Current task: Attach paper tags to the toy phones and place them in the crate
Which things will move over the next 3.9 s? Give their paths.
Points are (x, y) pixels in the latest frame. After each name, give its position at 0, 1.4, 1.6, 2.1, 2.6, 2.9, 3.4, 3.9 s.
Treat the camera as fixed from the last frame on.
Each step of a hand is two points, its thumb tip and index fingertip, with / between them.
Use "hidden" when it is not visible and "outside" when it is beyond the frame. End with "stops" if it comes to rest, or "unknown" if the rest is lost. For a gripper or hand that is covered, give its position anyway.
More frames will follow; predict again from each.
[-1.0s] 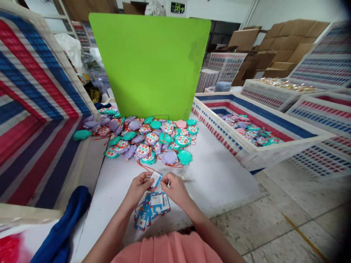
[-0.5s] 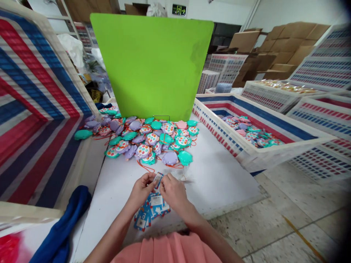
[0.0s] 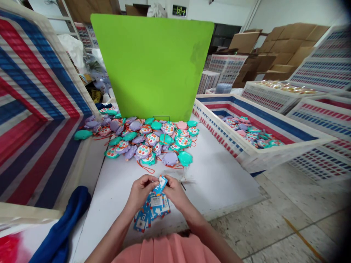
purple toy phone: (143, 152) (144, 151) (144, 151) (144, 150) (143, 152) (152, 179) (154, 181) (155, 182)
left hand: (157, 182)/(158, 181) (144, 158)/(145, 156) (145, 158)/(145, 157) (145, 158)/(145, 157) (147, 159)/(147, 160) (150, 163)/(148, 163) (153, 165)/(149, 166) (155, 168)/(152, 168)
right hand: (158, 184)/(159, 186) (163, 181)/(162, 185) (163, 181)/(162, 185) (162, 182)/(161, 186) (161, 181)/(161, 185) (159, 176)/(160, 181) (160, 179)/(160, 183) (162, 179)/(162, 183)

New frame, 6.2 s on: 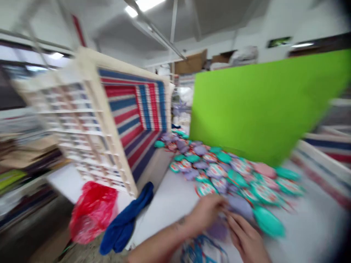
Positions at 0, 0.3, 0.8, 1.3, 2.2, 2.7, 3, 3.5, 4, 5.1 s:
purple toy phone: (218, 229) (224, 227) (225, 228) (227, 230) (226, 229) (226, 231) (229, 233) outside outside outside
left hand: (223, 209)/(229, 207) (225, 213)/(228, 214) (236, 237)/(242, 241) (224, 209)/(221, 204) (222, 213)/(223, 212) (225, 218)/(220, 215) (222, 214)/(221, 209) (218, 229)/(220, 226) (220, 229)/(222, 232) (207, 217)/(207, 220)

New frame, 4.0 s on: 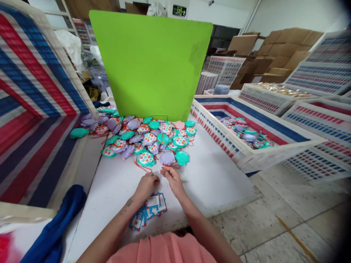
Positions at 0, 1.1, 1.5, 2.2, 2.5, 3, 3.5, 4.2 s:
blue and white paper tag: hidden hidden (152, 197) (150, 179) (153, 179) (157, 180) (148, 180) (156, 187)
left hand: (157, 183)/(160, 183) (145, 183)/(145, 184) (153, 199)/(153, 195) (153, 176)/(153, 175) (155, 177)/(155, 176) (153, 178)/(153, 180) (146, 171)/(143, 181) (145, 169)/(146, 172)
right hand: (166, 171)/(163, 169) (168, 169)/(168, 169) (168, 169)/(168, 168) (158, 181)/(157, 183) (160, 180)/(158, 182) (155, 180)/(156, 180) (154, 182)/(152, 169) (153, 180)/(153, 183)

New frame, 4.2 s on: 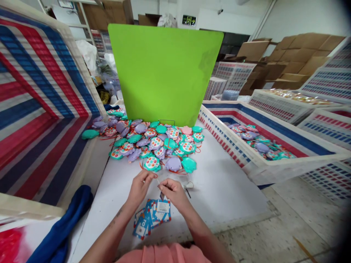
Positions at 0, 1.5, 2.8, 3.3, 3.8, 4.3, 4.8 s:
purple toy phone: (135, 154) (156, 184) (163, 185) (167, 183) (163, 187) (160, 191) (160, 191)
left hand: (152, 174)/(152, 178) (160, 176)/(158, 178) (166, 188)/(171, 186) (169, 195)/(175, 191) (168, 189)/(170, 190) (159, 180)/(160, 178) (158, 180)/(161, 179)
right hand: (159, 186)/(159, 189) (163, 186)/(163, 190) (166, 179)/(165, 179) (167, 182)/(167, 180) (165, 182)/(164, 182) (163, 182)/(160, 183) (164, 181)/(160, 184)

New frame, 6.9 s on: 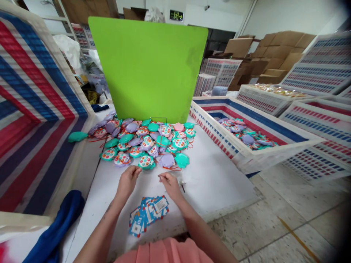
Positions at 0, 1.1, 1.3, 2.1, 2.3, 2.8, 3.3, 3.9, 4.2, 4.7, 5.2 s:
blue and white paper tag: hidden (154, 188) (155, 185) (157, 195) (156, 185) (155, 190) (155, 191) (163, 183) (160, 184) stops
teal toy phone: (146, 161) (146, 161) (146, 161) (146, 161) (146, 161) (146, 161) (146, 161) (146, 163) (145, 170) (148, 173) (150, 174)
left hand: (141, 170)/(141, 173) (155, 184)/(155, 182) (156, 184)/(156, 177) (156, 189)/(163, 178) (155, 186)/(160, 177) (153, 183)/(156, 184) (153, 182)/(155, 184) (148, 169)/(150, 160) (147, 173)/(146, 166) (149, 178)/(149, 168) (149, 178)/(151, 169)
right hand: (161, 177)/(159, 177) (159, 184)/(158, 187) (161, 184)/(160, 187) (161, 188)/(159, 186) (161, 184)/(160, 187) (157, 184)/(158, 187) (156, 185)/(154, 183) (164, 181)/(166, 186) (161, 181)/(162, 186) (161, 178)/(162, 184) (160, 177)/(162, 183)

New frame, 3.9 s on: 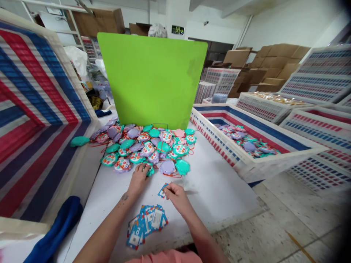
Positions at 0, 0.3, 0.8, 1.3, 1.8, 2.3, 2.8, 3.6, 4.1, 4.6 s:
blue and white paper tag: (163, 191) (160, 192) (160, 191) (159, 189) (161, 191) (161, 194) (160, 198) hidden hidden hidden
teal toy phone: (147, 169) (146, 177) (149, 180) (150, 181) (150, 183) (150, 190) (151, 193) (155, 185) (158, 186) (155, 181)
left hand: (148, 176)/(151, 166) (148, 180)/(147, 172) (150, 185)/(150, 175) (149, 186)/(151, 176) (147, 187)/(153, 178) (147, 193)/(155, 185) (148, 197)/(156, 187) (155, 184)/(157, 182) (155, 182)/(156, 182) (158, 192)/(163, 192)
right hand: (165, 189)/(166, 194) (161, 189)/(162, 194) (161, 185)/(163, 192) (161, 185)/(162, 190) (162, 190)/(160, 194) (164, 198)/(160, 200) (161, 196)/(159, 200) (157, 189)/(156, 193) (157, 186)/(158, 181) (159, 184)/(160, 186)

